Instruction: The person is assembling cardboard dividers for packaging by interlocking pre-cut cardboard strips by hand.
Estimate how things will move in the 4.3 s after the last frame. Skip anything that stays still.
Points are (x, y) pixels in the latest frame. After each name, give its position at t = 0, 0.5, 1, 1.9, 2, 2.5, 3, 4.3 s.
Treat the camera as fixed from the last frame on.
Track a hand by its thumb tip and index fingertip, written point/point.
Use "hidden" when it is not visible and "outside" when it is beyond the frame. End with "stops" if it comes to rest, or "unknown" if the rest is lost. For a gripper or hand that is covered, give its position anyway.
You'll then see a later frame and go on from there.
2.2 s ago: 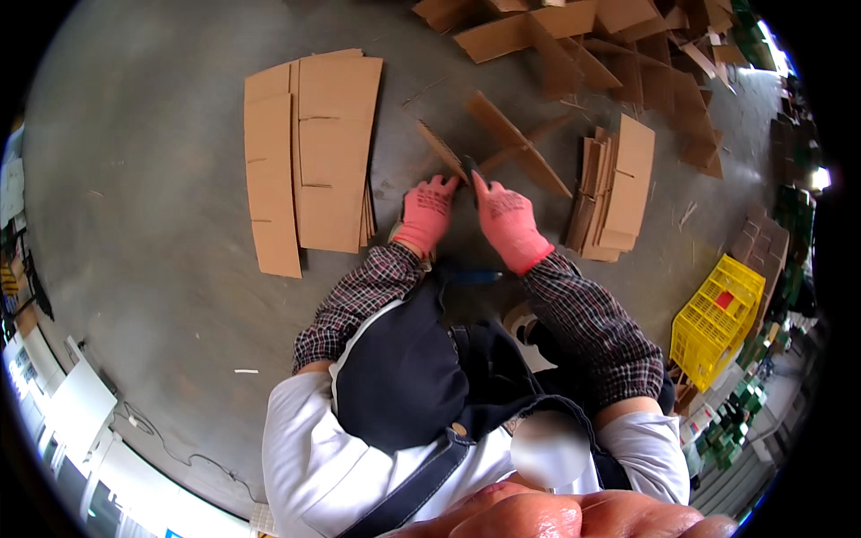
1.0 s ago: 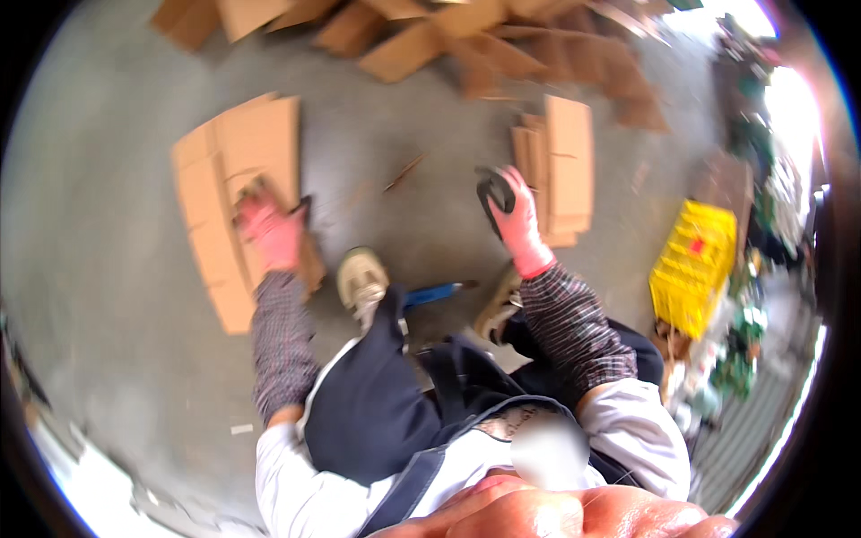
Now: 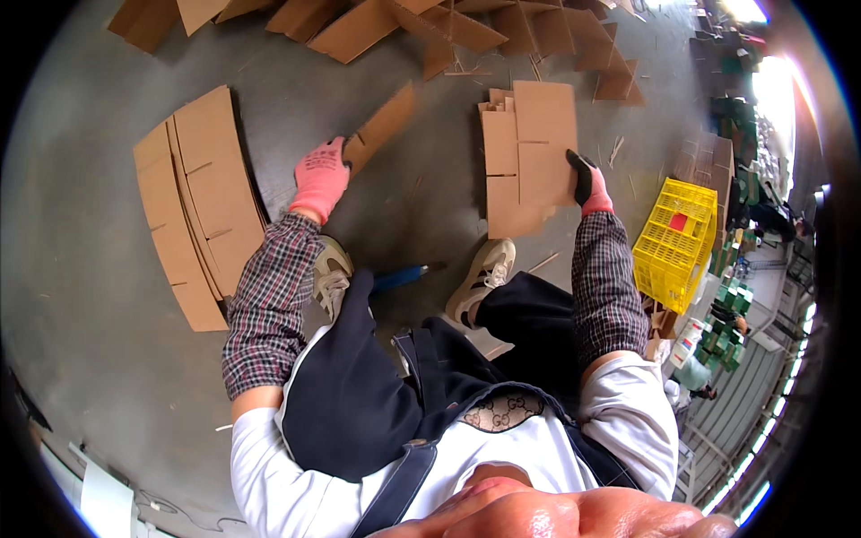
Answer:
long slotted cardboard strip: (361, 145) (360, 142) (360, 142) (364, 154) (376, 148) (363, 156) (418, 62) hidden
short slotted cardboard strip: (546, 143) (352, 150) (347, 131) (399, 128) (400, 125) (385, 130) hidden hidden
short slotted cardboard strip: hidden hidden (520, 168) (441, 124) (361, 162) (331, 176) outside hidden
long slotted cardboard strip: hidden hidden hidden (215, 198) (215, 198) (215, 198) (215, 198) (321, 157)
short slotted cardboard strip: hidden hidden hidden hidden (521, 154) (521, 154) hidden (436, 116)
left hand: (347, 161)/(342, 139) (339, 170)/(344, 148) (343, 170)/(344, 143) (339, 196)/(334, 172) (343, 197)/(338, 177) (336, 212)/(327, 182) (293, 248)/(278, 232) (308, 183)/(306, 154)
right hand: (572, 152)/(569, 152) (399, 209)/(380, 189) (378, 157)/(362, 134) (464, 179)/(470, 144) (393, 203)/(380, 172) (353, 193)/(346, 163) (512, 68)/outside (441, 178)/(453, 148)

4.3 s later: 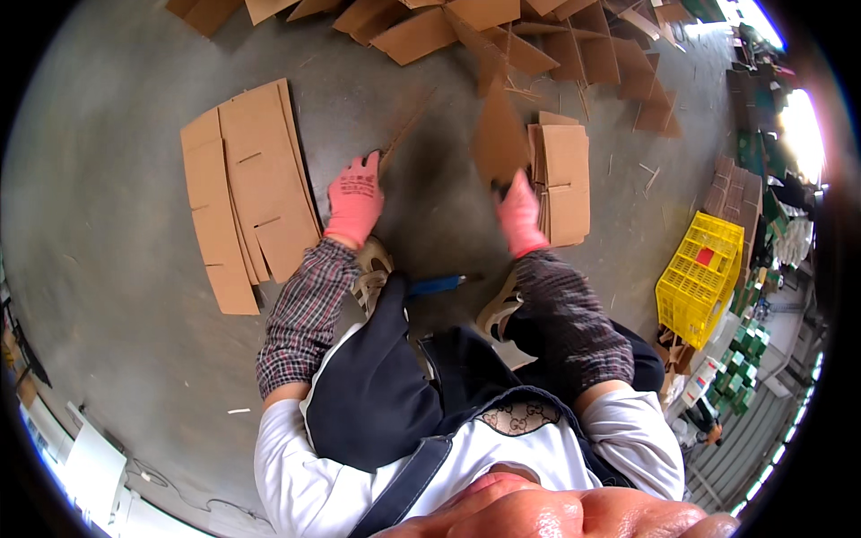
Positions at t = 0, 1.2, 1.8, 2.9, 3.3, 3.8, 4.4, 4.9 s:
long slotted cardboard strip: (386, 159) (419, 141) (427, 168) (428, 149) (427, 155) (425, 147) (433, 216) (395, 57)
short slotted cardboard strip: (499, 134) (417, 123) (446, 153) (449, 127) (454, 128) (450, 127) (443, 132) (447, 45)
short slotted cardboard strip: (568, 182) (568, 182) (571, 188) (373, 177) (380, 175) (391, 172) (379, 222) (365, 44)
left hand: (372, 182)/(374, 154) (402, 172)/(409, 142) (376, 235)/(360, 196) (391, 210)/(389, 202) (389, 209)/(393, 188) (384, 214)/(388, 183) (296, 230)/(281, 214) (374, 208)/(345, 173)
right hand: (497, 193)/(511, 166) (451, 154)/(435, 126) (565, 180)/(604, 170) (424, 238)/(402, 217) (432, 221)/(409, 193) (429, 195)/(416, 167) (464, 262)/(455, 214) (398, 87)/(399, 63)

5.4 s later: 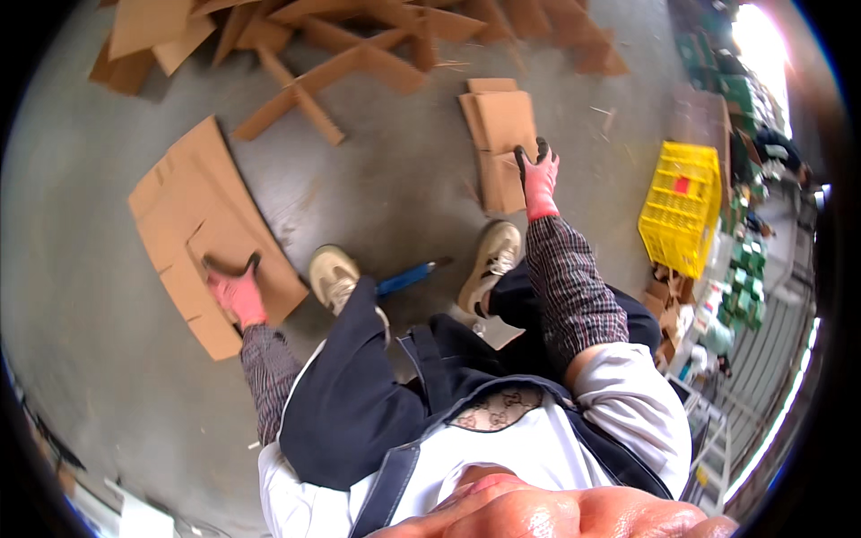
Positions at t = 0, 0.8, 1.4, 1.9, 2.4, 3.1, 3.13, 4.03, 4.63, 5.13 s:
long slotted cardboard strip: (239, 262) (258, 249) (296, 207) (330, 184) (336, 175) (355, 168) (355, 168) (348, 172) (87, 127) hidden
short slotted cardboard strip: (509, 145) (419, 213) (417, 124) (322, 159) (330, 163) (366, 151) (366, 151) (364, 138) (91, 105) hidden
short slotted cardboard strip: hidden hidden hidden (511, 148) (511, 148) (534, 152) (544, 150) (310, 202) (88, 154) hidden
short slotted cardboard strip: hidden hidden hidden hidden hidden hidden hidden (514, 145) (514, 145) (532, 145)
left hand: (251, 263)/(203, 266) (269, 307)/(242, 288) (301, 248)/(277, 220) (324, 206)/(310, 186) (331, 216)/(329, 180) (341, 228)/(309, 191) (334, 238)/(302, 205) (335, 248)/(324, 218) (101, 164)/(101, 161) (270, 228)/(214, 235)
right hand: (517, 151)/(541, 140) (477, 228)/(475, 192) (441, 133)/(451, 103) (373, 188)/(350, 165) (373, 178)/(351, 153) (554, 151)/(568, 142) (556, 147)/(567, 140) (352, 223)/(335, 193) (434, 208)/(434, 176) (540, 154)/(547, 149)

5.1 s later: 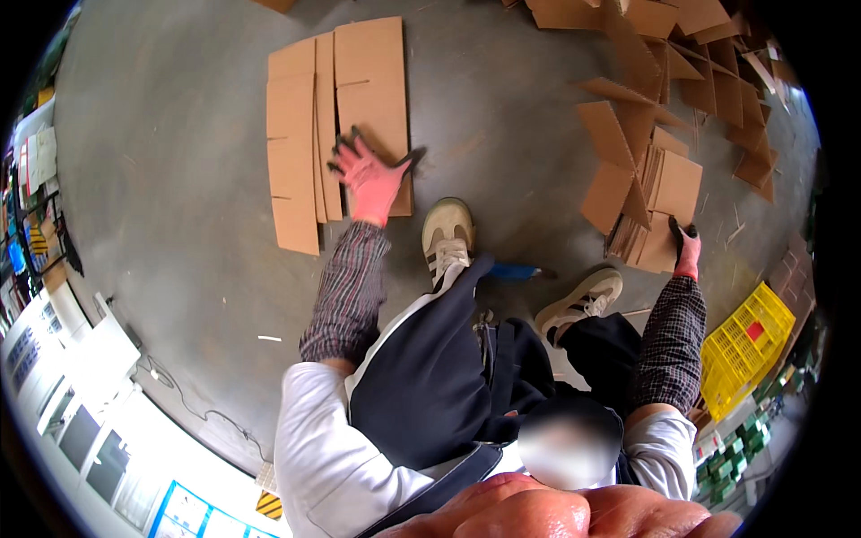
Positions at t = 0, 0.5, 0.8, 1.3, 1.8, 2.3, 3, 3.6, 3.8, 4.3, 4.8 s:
long slotted cardboard strip: (373, 114) (367, 110) (354, 113) (482, 129) (490, 134) (491, 128) (509, 135) (259, 78) (269, 34) outside hidden
short slotted cardboard strip: (671, 211) (587, 137) (533, 162) (500, 132) (491, 124) (519, 105) (531, 113) outside hidden hidden hidden
short slotted cardboard strip: hidden hidden (667, 214) (667, 214) (667, 214) (665, 215) (465, 159) (241, 39) hidden hidden hidden
long slotted cardboard strip: hidden hidden hidden (372, 113) (372, 113) (372, 113) (372, 113) (372, 113) (372, 113) (379, 116) (452, 128)
short slotted cardboard strip: hidden hidden hidden hidden hidden hidden (674, 214) (674, 214) (674, 214) (671, 215) (724, 155)
left hand: (412, 156)/(350, 136) (393, 134)/(336, 109) (365, 123)/(319, 105) (460, 173)/(461, 150) (467, 183)/(467, 140) (447, 192)/(441, 163) (466, 199)/(462, 179) (258, 147)/(242, 133) outside (380, 137)/(329, 120) (430, 156)/(411, 124)
right hand: (673, 222)/(680, 222) (602, 184)/(621, 161) (546, 190)/(567, 157) (536, 201)/(530, 170) (508, 161)/(501, 129) (667, 218)/(673, 219) (502, 203)/(484, 177) (589, 219)/(601, 185) (573, 221)/(578, 189) (667, 232)/(694, 238) (720, 198)/(731, 181)

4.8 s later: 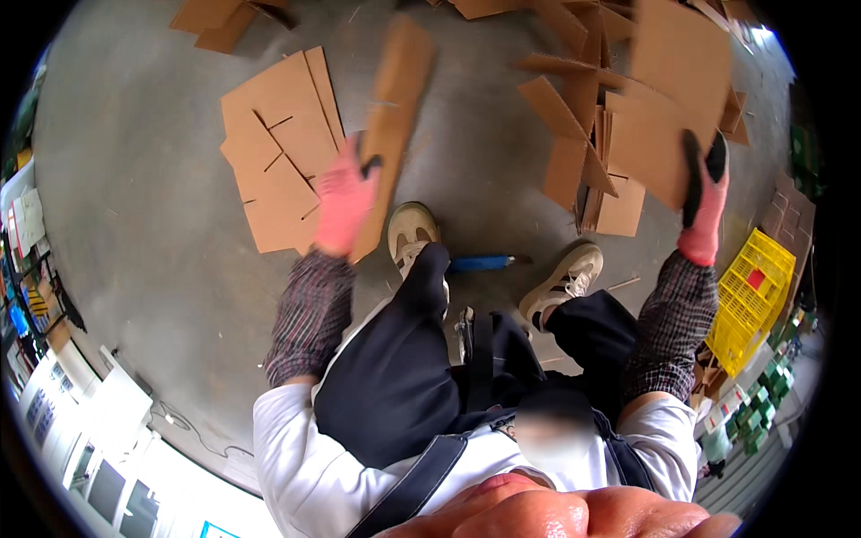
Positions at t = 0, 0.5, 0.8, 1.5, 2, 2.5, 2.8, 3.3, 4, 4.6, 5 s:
long slotted cardboard strip: (386, 134) (436, 128) (434, 138) (419, 117) (427, 127) (435, 124) (437, 119) (187, 118) hidden hidden hidden
short slotted cardboard strip: (669, 97) (402, 122) (420, 114) (422, 100) (445, 100) (440, 91) (440, 88) (215, 36) hidden hidden hidden
short slotted cardboard strip: hidden (624, 172) (624, 172) (631, 171) (633, 170) (394, 184) (399, 149) (195, 146) hidden hidden hidden
long slotted cardboard strip: (276, 188) (276, 188) (276, 188) (276, 188) (276, 188) (276, 188) (276, 188) (276, 188) (305, 198) (415, 127) (418, 137)
short slotted cardboard strip: hidden hidden hidden hidden hidden (626, 167) (626, 167) (626, 167) (643, 179) (685, 112) (441, 133)
left hand: (375, 165)/(354, 138) (418, 177)/(419, 150) (426, 187)/(429, 147) (412, 174)/(396, 139) (395, 215)/(383, 185) (416, 192)/(406, 167) (417, 193)/(408, 164) (216, 190)/(197, 174) (303, 198)/(258, 207) (400, 156)/(389, 129) (400, 147)/(386, 121)
right hand: (681, 147)/(692, 127) (482, 183)/(461, 158) (472, 148)/(450, 121) (596, 161)/(617, 136) (650, 190)/(660, 190) (448, 237)/(421, 215) (443, 170)/(421, 146) (517, 223)/(518, 176) (659, 175)/(682, 179) (703, 143)/(712, 120) (495, 184)/(499, 145)

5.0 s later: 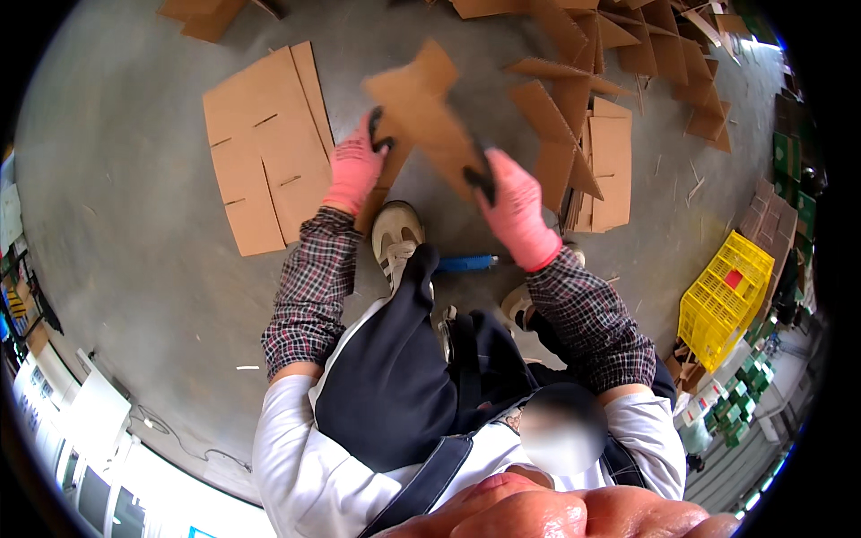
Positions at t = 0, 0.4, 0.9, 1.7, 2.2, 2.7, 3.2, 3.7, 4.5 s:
long slotted cardboard strip: (401, 134) (390, 154) (407, 132) (415, 130) (428, 125) (421, 149) (415, 134) (429, 136) (171, 28)
short slotted cardboard strip: (430, 132) (441, 186) (431, 114) (403, 149) (393, 131) (421, 145) (438, 108) (447, 101) (185, 8)
short slotted cardboard strip: (611, 172) (611, 172) (611, 172) (611, 172) (611, 172) (611, 172) (648, 118) (384, 158) (157, 52)
left hand: (382, 144)/(368, 117) (375, 149)/(351, 119) (402, 163)/(393, 135) (414, 171)/(411, 146) (404, 166)/(396, 135) (409, 196)/(388, 153) (387, 192)/(374, 165) (395, 190)/(388, 180) (148, 63)/(150, 60)
right hand: (481, 184)/(487, 146) (466, 205)/(480, 167) (473, 177)/(466, 142) (440, 175)/(405, 151) (424, 157)/(403, 129) (589, 154)/(615, 142) (655, 153)/(662, 138) (427, 209)/(408, 185) (515, 209)/(520, 177)

